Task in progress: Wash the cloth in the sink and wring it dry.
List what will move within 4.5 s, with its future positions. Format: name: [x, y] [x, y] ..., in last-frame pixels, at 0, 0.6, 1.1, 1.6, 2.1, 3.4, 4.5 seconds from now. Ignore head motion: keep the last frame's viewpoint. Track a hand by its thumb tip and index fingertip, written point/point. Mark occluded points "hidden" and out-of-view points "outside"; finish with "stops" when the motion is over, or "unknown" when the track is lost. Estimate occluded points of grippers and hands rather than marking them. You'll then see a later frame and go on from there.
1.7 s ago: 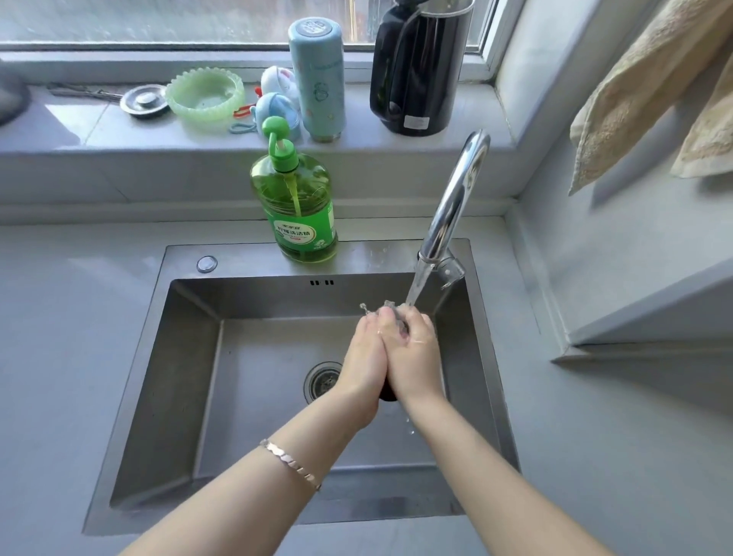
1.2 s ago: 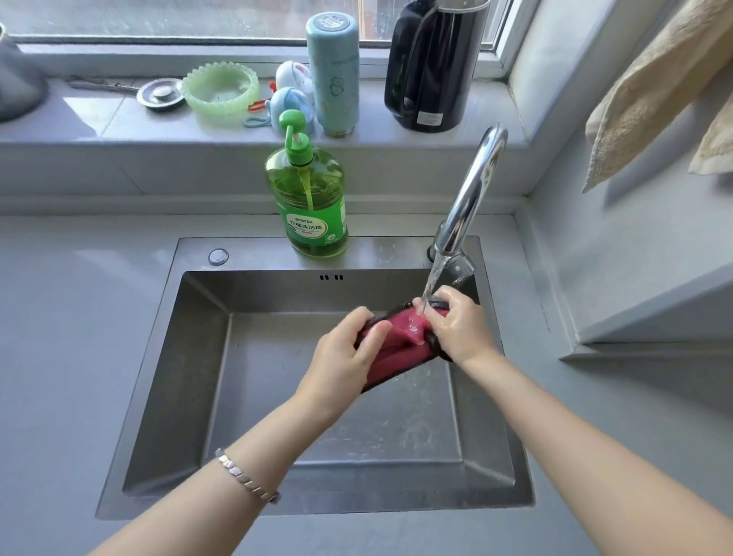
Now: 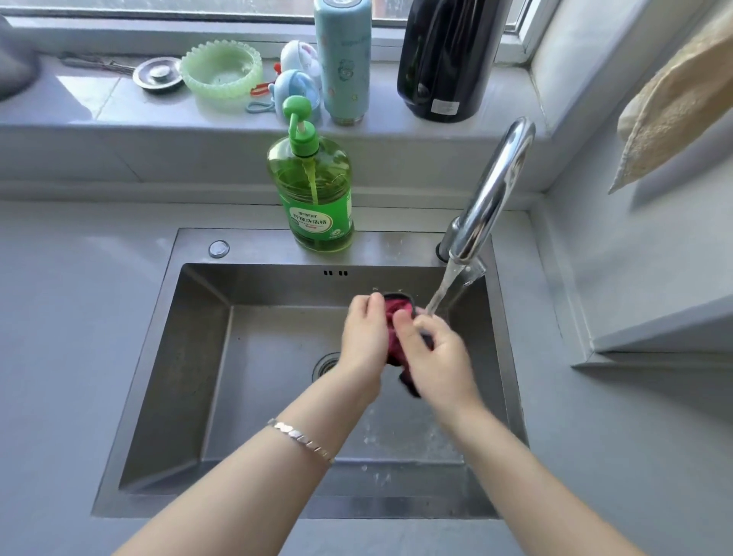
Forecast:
grey and red cloth: [399, 335] [412, 346] [409, 365] [405, 346] [413, 346] [432, 379] [409, 402]
left hand: [378, 296]/[388, 312] [390, 321]/[370, 354] [398, 308]/[415, 332] [359, 309]/[356, 336] [406, 346]/[415, 326] [416, 403]/[448, 358] [417, 443]/[412, 437]
right hand: [395, 312]/[394, 344] [413, 286]/[423, 311] [400, 319]/[391, 346] [442, 282]/[445, 305] [472, 374]/[438, 348] [434, 363]/[433, 342] [422, 411]/[408, 378]

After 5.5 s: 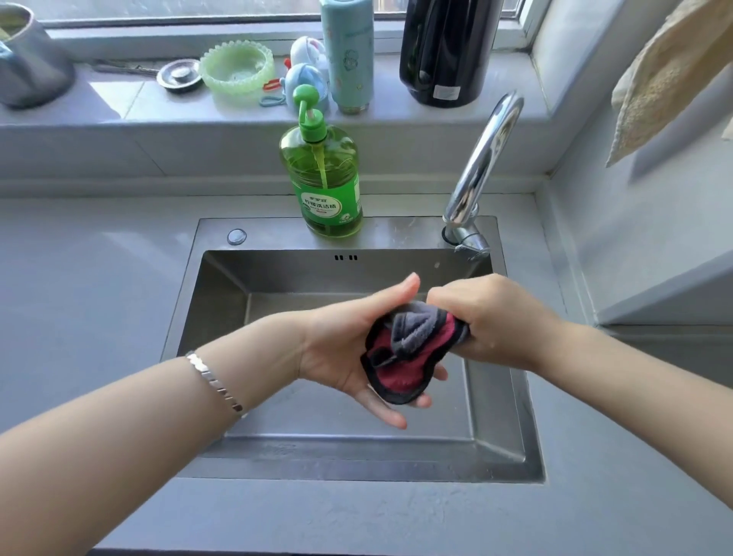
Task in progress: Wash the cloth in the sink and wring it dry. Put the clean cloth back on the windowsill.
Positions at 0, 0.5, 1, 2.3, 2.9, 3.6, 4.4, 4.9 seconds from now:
grey and red cloth: [410, 350] [427, 354] [419, 352] [392, 333] [384, 339] [413, 359] [411, 339] [409, 321]
left hand: [426, 277]/[453, 360] [432, 397]/[427, 394] [418, 383]/[396, 378] [404, 333]/[410, 353] [347, 368]/[348, 337] [340, 337]/[331, 326] [331, 348]/[332, 316] [321, 321]/[312, 331]
right hand: [432, 329]/[444, 324] [426, 358]/[452, 349] [426, 402]/[458, 369] [398, 319]/[398, 322] [472, 296]/[466, 298] [476, 319]/[472, 302] [489, 343]/[481, 307] [480, 296]/[473, 296]

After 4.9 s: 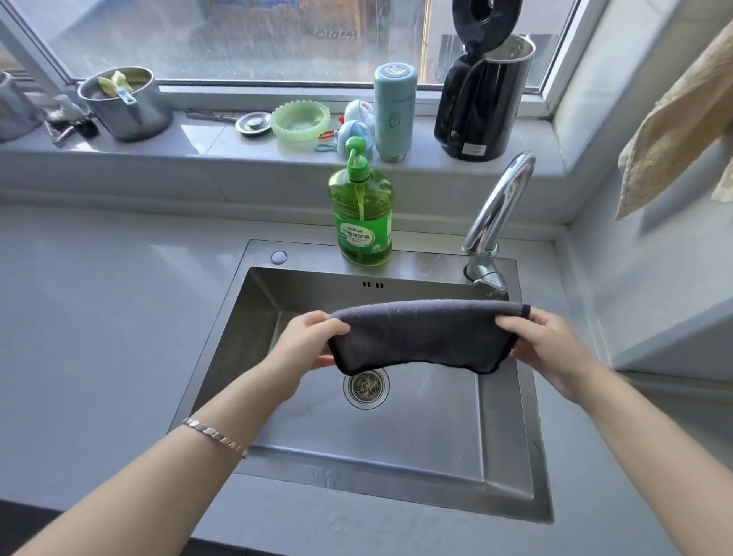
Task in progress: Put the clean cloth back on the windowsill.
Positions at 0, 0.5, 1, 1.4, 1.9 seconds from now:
grey and red cloth: [426, 334] [384, 351] [263, 306] [173, 201] [193, 143]
left hand: [349, 326]/[341, 333] [367, 330]/[381, 323] [234, 294]/[230, 292] [155, 211]/[153, 188] [175, 148]/[181, 131]
right hand: [491, 319]/[485, 317] [380, 339]/[382, 320] [280, 269]/[287, 251] [195, 218]/[180, 194] [202, 145]/[211, 133]

